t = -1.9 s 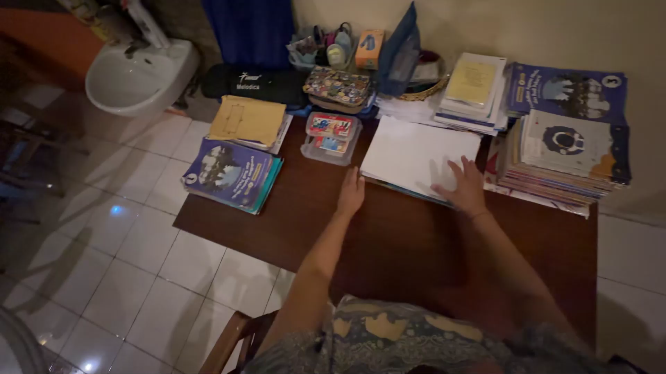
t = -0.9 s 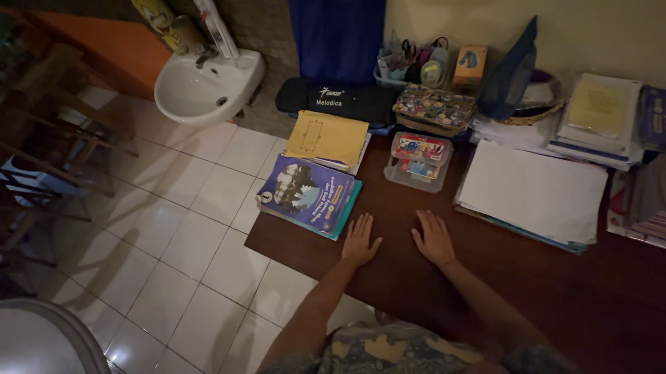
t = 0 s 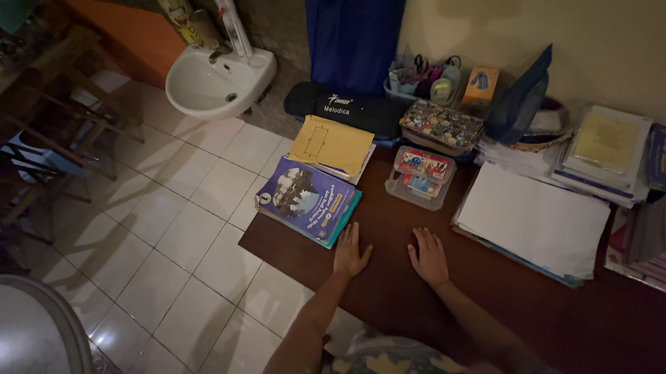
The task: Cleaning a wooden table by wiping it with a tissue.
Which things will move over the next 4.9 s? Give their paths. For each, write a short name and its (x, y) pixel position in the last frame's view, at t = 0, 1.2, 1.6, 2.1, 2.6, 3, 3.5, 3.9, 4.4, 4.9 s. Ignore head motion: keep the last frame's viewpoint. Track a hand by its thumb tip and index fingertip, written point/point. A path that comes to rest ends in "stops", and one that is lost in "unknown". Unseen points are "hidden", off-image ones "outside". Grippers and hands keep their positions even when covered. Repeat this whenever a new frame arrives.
left hand: (371, 245)/(354, 219) (370, 240)/(364, 235) (371, 241)/(364, 240) (371, 240)/(365, 241) (370, 238)/(364, 240) (367, 232)/(359, 234) (338, 211)/(339, 211) (312, 199)/(316, 183) stops
right hand: (409, 244)/(415, 228) (418, 241)/(429, 229) (422, 239)/(433, 230) (421, 242)/(434, 232) (422, 238)/(435, 227) (421, 237)/(433, 226) (359, 199)/(373, 190) (322, 181)/(334, 168) (322, 180)/(332, 169) (322, 176)/(333, 167)

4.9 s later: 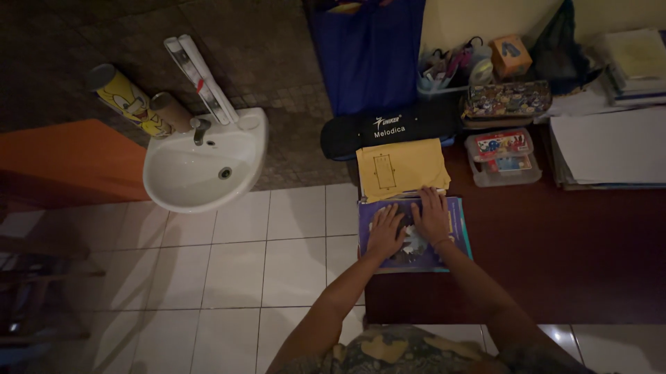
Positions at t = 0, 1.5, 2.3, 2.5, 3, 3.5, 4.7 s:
left hand: (405, 228)/(402, 212) (349, 240)/(347, 227) (193, 291)/(201, 296) (173, 296)/(175, 298) (132, 260)/(152, 264) (98, 267)/(119, 262) (12, 254)/(31, 249)
right hand: (413, 204)/(420, 189) (375, 198)/(376, 190) (223, 255)/(229, 251) (195, 257)/(201, 255) (153, 228)/(172, 225) (107, 229)/(112, 231) (38, 210)/(48, 211)

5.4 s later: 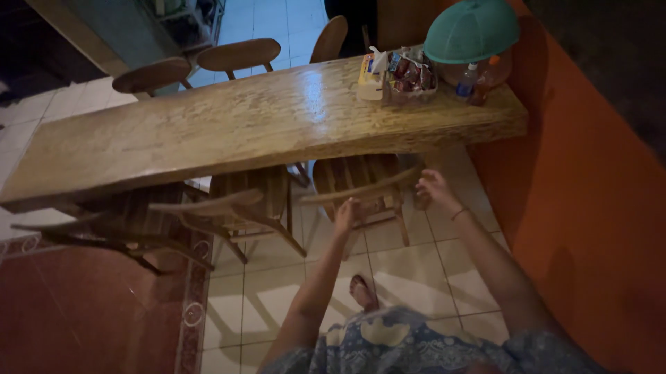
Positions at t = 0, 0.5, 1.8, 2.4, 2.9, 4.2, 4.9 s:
white tissue: (379, 61) (379, 61) (390, 100) (360, 58) (354, 114) (431, 153) (571, 234)
left hand: (352, 195)/(361, 198) (343, 171)/(354, 175) (328, 179)/(336, 180) (332, 180)/(340, 183) (331, 175)/(342, 180) (411, 158)/(424, 160) (531, 237)/(558, 250)
right hand: (419, 178)/(419, 170) (412, 158)/(412, 155) (390, 111)/(398, 112) (376, 61)/(375, 68) (371, 109)/(374, 117) (411, 165)/(413, 150) (528, 244)/(547, 227)

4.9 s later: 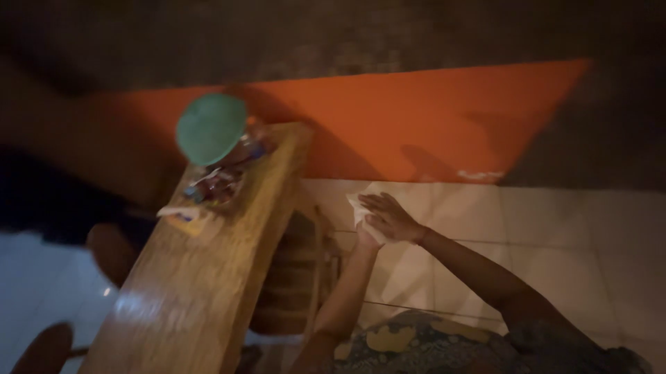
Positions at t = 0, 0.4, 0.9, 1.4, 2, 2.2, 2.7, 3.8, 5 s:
white tissue: (365, 216) (483, 221) (576, 251) outside outside hidden hidden hidden outside
left hand: (364, 207)/(379, 193) (462, 200)/(477, 212) (654, 268)/(658, 256) outside outside outside unknown
right hand: (367, 220)/(359, 200) (477, 203)/(465, 205) (612, 258)/(593, 249) outside outside unknown

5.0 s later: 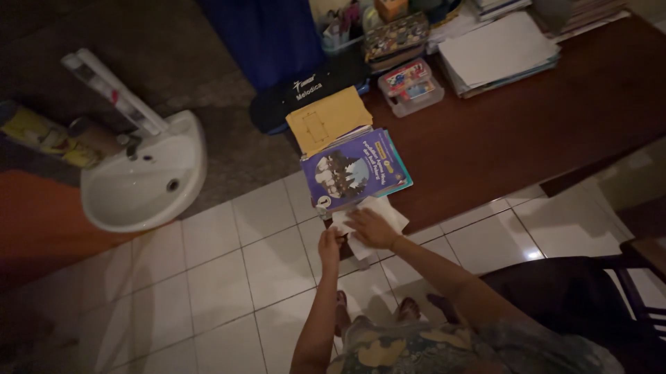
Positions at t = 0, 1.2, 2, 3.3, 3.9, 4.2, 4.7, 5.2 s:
white tissue: (371, 223) (431, 195) (415, 172) (411, 172) (404, 159) (405, 178) (409, 170) (409, 162)
left hand: (329, 226)/(337, 226) (383, 237)/(381, 227) (382, 242)/(380, 231) (385, 243)/(382, 233) (383, 245)/(380, 233) (380, 245)/(377, 234) (393, 211)/(394, 206) (370, 186)/(365, 172)
right hand: (352, 236)/(344, 221) (403, 202)/(404, 185) (388, 177)/(389, 160) (391, 176)/(394, 159) (384, 162)/(388, 146) (387, 182)/(388, 164) (391, 175)/(393, 158) (394, 163)/(397, 149)

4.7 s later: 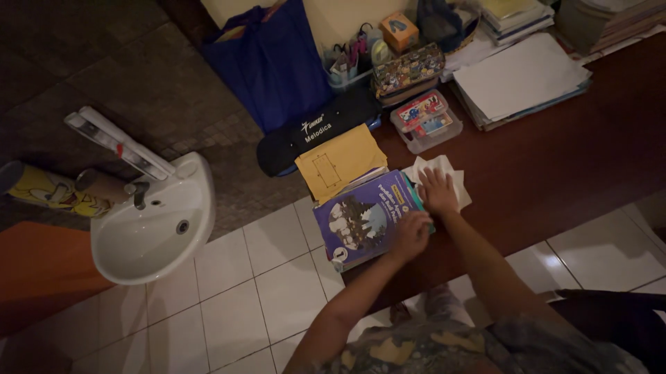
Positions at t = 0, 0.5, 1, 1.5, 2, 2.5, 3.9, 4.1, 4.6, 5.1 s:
white tissue: (438, 181) (437, 173) (406, 179) (382, 141) (387, 152) (401, 165) (455, 169) (452, 163) (445, 152) (435, 150)
clear plastic box with colorful contents: (426, 121) (426, 121) (426, 121) (423, 128) (424, 131) (434, 133) (425, 142) (424, 141) (420, 138) (397, 143)
left hand: (427, 225)/(429, 220) (400, 199)/(395, 186) (397, 206)/(391, 193) (394, 209)/(387, 197) (391, 208)/(386, 198) (395, 210)/(389, 200) (428, 188)/(419, 168) (421, 188)/(413, 168) (416, 183)/(406, 165) (397, 181)/(378, 168)
right hand: (419, 187)/(420, 169) (421, 175)/(424, 160) (403, 174)/(399, 178) (370, 152)/(371, 142) (376, 167)/(372, 151) (397, 175)/(389, 162) (457, 169)/(459, 156) (455, 166)/(456, 151) (448, 152)/(449, 139) (435, 147)/(431, 138)

